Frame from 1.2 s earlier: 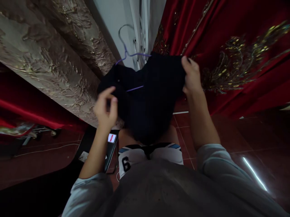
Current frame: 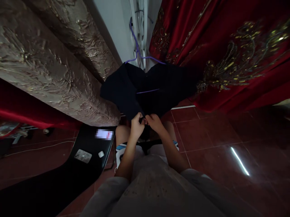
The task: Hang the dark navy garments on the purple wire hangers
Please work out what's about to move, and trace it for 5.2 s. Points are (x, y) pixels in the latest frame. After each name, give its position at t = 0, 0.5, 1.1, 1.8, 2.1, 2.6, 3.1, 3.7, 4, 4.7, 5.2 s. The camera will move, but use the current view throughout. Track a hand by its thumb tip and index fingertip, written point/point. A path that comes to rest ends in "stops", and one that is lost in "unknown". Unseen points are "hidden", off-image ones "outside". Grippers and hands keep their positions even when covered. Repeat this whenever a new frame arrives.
dark navy garment: (147, 92) (148, 92) (146, 92) (145, 102) (145, 119) (143, 114) (145, 107) (155, 97) (160, 96) (158, 87) (141, 124)
purple wire hanger: (141, 64) (141, 64) (141, 64) (141, 64) (141, 64) (141, 64) (147, 65) (142, 62) (140, 63) (138, 53) (114, 85)
left hand: (144, 119)/(145, 119) (147, 116)/(147, 118) (147, 99)/(147, 95) (116, 94)/(117, 99) (141, 98)/(141, 97) (138, 114)/(135, 105) (115, 104)/(114, 108) (117, 78)/(118, 74) (117, 73)/(115, 66) (122, 71)/(119, 75) (126, 79)/(127, 78)
right hand: (146, 117)/(146, 123) (148, 115)/(148, 119) (148, 78)/(148, 85) (144, 103)/(143, 106) (138, 109)/(137, 106) (132, 91)/(127, 88) (158, 85)/(159, 89) (188, 70)/(188, 72) (206, 79)/(198, 78) (228, 47)/(189, 59) (148, 102)/(148, 80)

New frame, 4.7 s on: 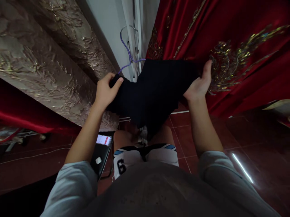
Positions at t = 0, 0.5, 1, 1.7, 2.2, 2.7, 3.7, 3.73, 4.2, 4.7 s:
dark navy garment: (152, 93) (137, 127) (131, 103) (138, 101) (141, 100) (140, 96) (138, 96) (137, 95) (155, 87) (151, 99)
purple wire hanger: (134, 65) (113, 92) (146, 74) (141, 68) (143, 71) (141, 75) stops
left hand: (120, 80)/(118, 83) (123, 87)/(124, 86) unknown
right hand: (207, 61)/(178, 70) (144, 107)/(144, 87) (154, 99)/(165, 78) (164, 94)/(167, 71) (146, 115)/(147, 116) (143, 114)/(145, 120) (138, 103)/(140, 108) (137, 104)/(139, 109) (158, 106)/(156, 109) (143, 112)/(144, 117)

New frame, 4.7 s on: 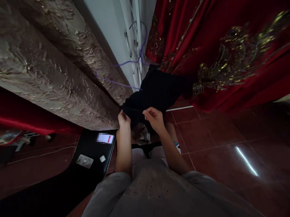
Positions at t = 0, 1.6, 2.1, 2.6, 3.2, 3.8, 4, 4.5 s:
dark navy garment: (153, 95) (144, 107) (157, 102) (150, 98) (140, 124) (134, 112) (141, 94) (144, 99)
purple wire hanger: (135, 70) (153, 70) (145, 68) (140, 66) (121, 84) (117, 93) (125, 56) (126, 69)
right hand: (145, 110)/(146, 115) (154, 97)/(152, 95) (195, 76)/(194, 79) unknown

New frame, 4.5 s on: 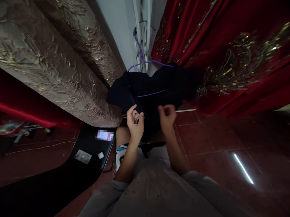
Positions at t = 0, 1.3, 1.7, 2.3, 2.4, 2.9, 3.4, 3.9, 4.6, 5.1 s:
dark navy garment: (149, 98) (145, 97) (147, 96) (147, 112) (145, 112) (145, 109) (140, 109) (151, 112) (159, 114) (154, 115)
purple wire hanger: (145, 68) (145, 68) (145, 68) (145, 68) (145, 68) (150, 72) (148, 74) (152, 73) (163, 65) (163, 65)
left hand: (143, 113)/(137, 105) (137, 79)/(138, 76) (116, 96)/(117, 100) (142, 115)/(143, 109) (139, 119)/(139, 116) (112, 98)/(114, 99) (120, 98)/(120, 97) (125, 76)/(127, 75) (130, 91)/(134, 90) (140, 124)/(138, 121)
right hand: (163, 105)/(165, 107) (147, 85)/(148, 93) (142, 104)/(142, 109) (144, 95)/(141, 95) (143, 87)/(141, 88) (160, 90)/(165, 96) (154, 92)/(159, 100) (161, 94)/(159, 97) (157, 92)/(159, 96) (157, 94)/(162, 99)

